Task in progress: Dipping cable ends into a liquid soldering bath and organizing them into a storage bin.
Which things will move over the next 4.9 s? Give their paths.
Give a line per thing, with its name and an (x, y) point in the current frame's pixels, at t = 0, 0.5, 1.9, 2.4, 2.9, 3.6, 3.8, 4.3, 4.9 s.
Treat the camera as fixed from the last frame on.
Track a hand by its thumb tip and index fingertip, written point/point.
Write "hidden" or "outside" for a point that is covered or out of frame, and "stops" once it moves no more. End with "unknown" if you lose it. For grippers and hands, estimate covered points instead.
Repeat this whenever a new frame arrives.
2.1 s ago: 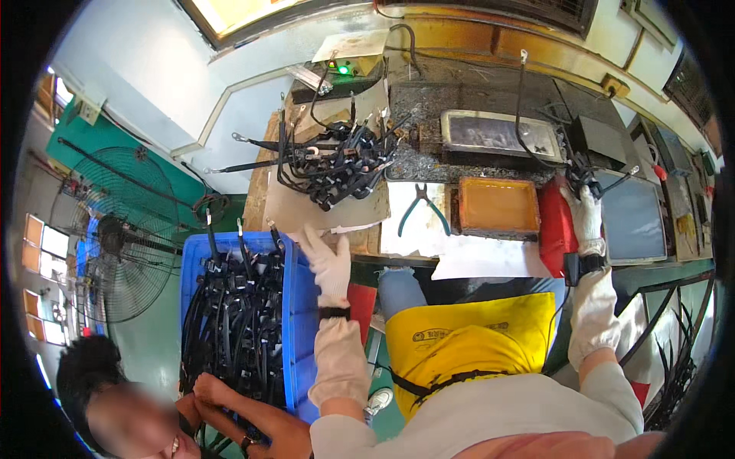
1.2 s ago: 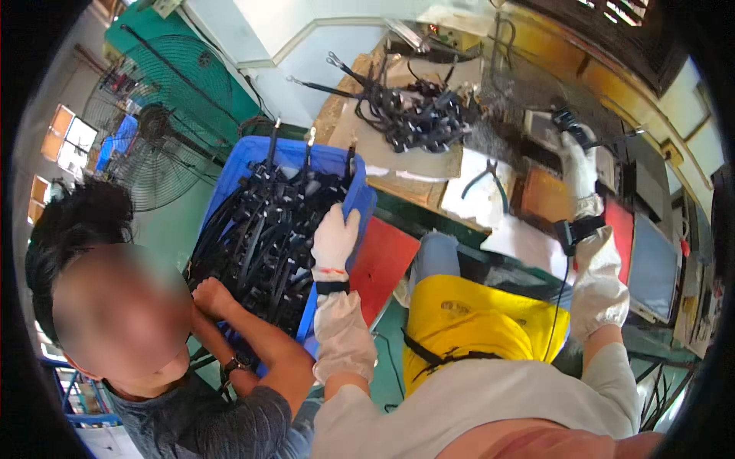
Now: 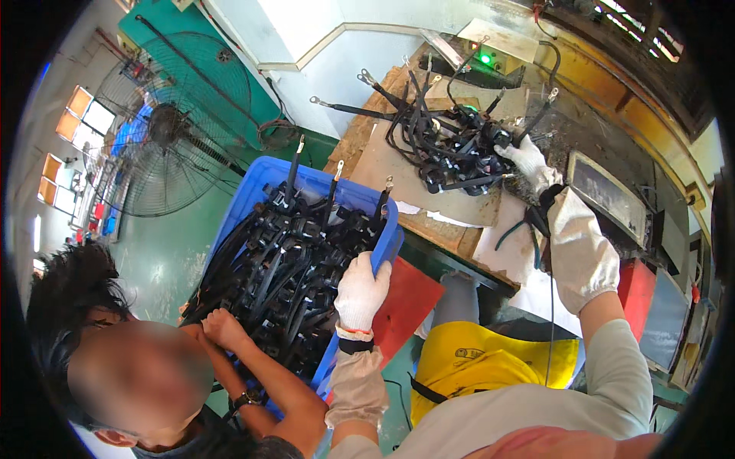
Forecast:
black cable assembly with bare copper end: hidden hidden hidden hidden (293, 245) (288, 246) (285, 250) (281, 253) (272, 261)
left hand: (385, 264)/(370, 259) (383, 262)/(368, 258) (380, 257)/(359, 245) (373, 253)/(361, 240) (273, 250)/(283, 248) (265, 254)/(276, 250) (261, 255)/(274, 246) (251, 251)/(274, 240) (231, 259)/(263, 241)
right hand: (497, 147)/(505, 130) (506, 143)/(514, 133) (570, 411)/(588, 407) (610, 300)/(607, 290) (635, 285)/(632, 278) (641, 286)/(638, 277) (640, 283)/(636, 275) stops

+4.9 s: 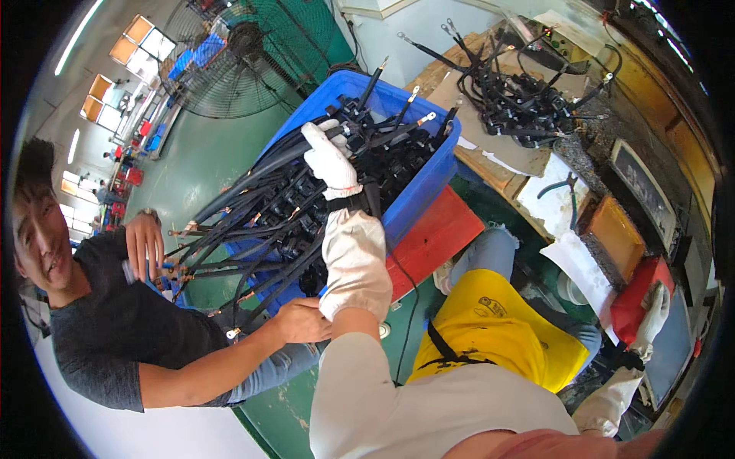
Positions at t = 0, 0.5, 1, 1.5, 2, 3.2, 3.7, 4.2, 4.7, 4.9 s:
black cable assembly with bare copper end: (342, 140) (487, 214) (548, 318) (527, 299) (428, 191) (408, 186) (403, 183) (395, 190) (402, 188) (404, 189)
thin metal scraper: hidden hidden hidden hidden hidden hidden hidden hidden (695, 267) (700, 224)
left hand: (306, 125)/(339, 123) (419, 179)/(462, 187) (503, 284)/(528, 287) (482, 268)/(502, 277) (381, 148)/(395, 170) (364, 154)/(382, 162) (361, 149)/(376, 161) (353, 153)/(368, 166) (356, 152)/(372, 166) (358, 154)/(376, 165)
right hand: (661, 289)/(658, 283) (590, 274)/(581, 253) (606, 313)/(588, 313) (577, 341)/(576, 321) (702, 324)/(702, 318) (623, 231)/(616, 223) (687, 306)/(689, 298) (680, 284)/(679, 287) (708, 263)/(705, 264) (712, 224)/(708, 222)

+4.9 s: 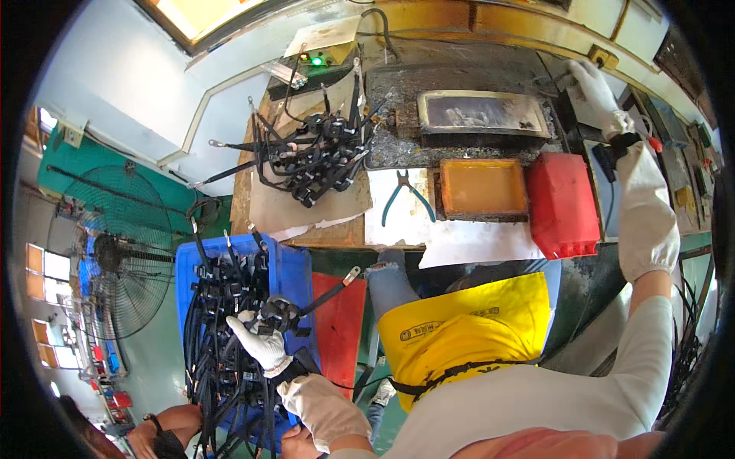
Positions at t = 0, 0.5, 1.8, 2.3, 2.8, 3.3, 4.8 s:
thin metal scraper: (560, 78) (454, 95) (519, 102) (544, 77) (530, 90) (538, 112) (555, 96)
right hand: (574, 64)/(568, 67) (467, 68)/(465, 72) (536, 84)/(535, 88) (553, 69)/(552, 77) (541, 78)/(539, 82) (556, 96)/(554, 101) (572, 99)/(567, 96)

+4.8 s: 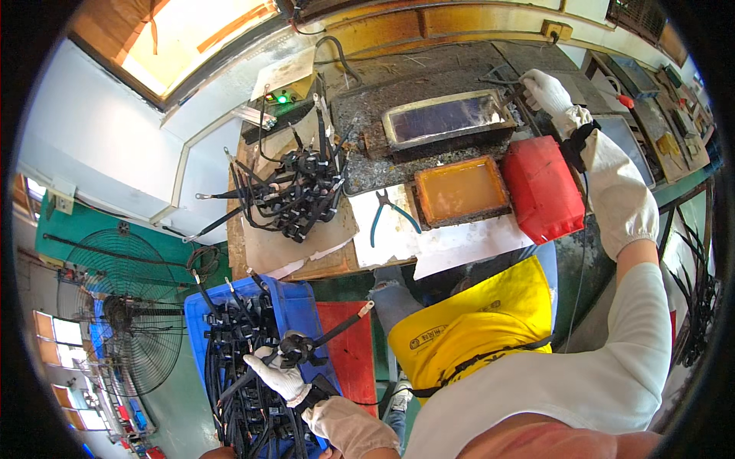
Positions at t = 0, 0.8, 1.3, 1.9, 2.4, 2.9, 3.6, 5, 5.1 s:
black cable assembly with bare copper end: (295, 349) (294, 352) (296, 347) (303, 337) (325, 335) (462, 285) (524, 245) (506, 237) (507, 213)
thin metal scraper: (511, 84) (526, 90) (540, 91) hidden hidden hidden hidden hidden hidden
left hand: (244, 357)/(262, 352) (244, 361)/(261, 357) (245, 356)/(263, 352) (252, 347)/(275, 336) (282, 327)/(315, 323) (393, 270)/(431, 272) (303, 282)/(319, 263) (346, 278)/(375, 261) (372, 282)/(401, 281)
right hand: (528, 82)/(523, 81) (532, 71)/(531, 75) (554, 66)/(552, 68) (569, 96)/(565, 95) (534, 231)/(524, 232) (456, 299)/(470, 242) (533, 255)/(521, 222) (519, 250)/(498, 209) (531, 208)/(502, 193)

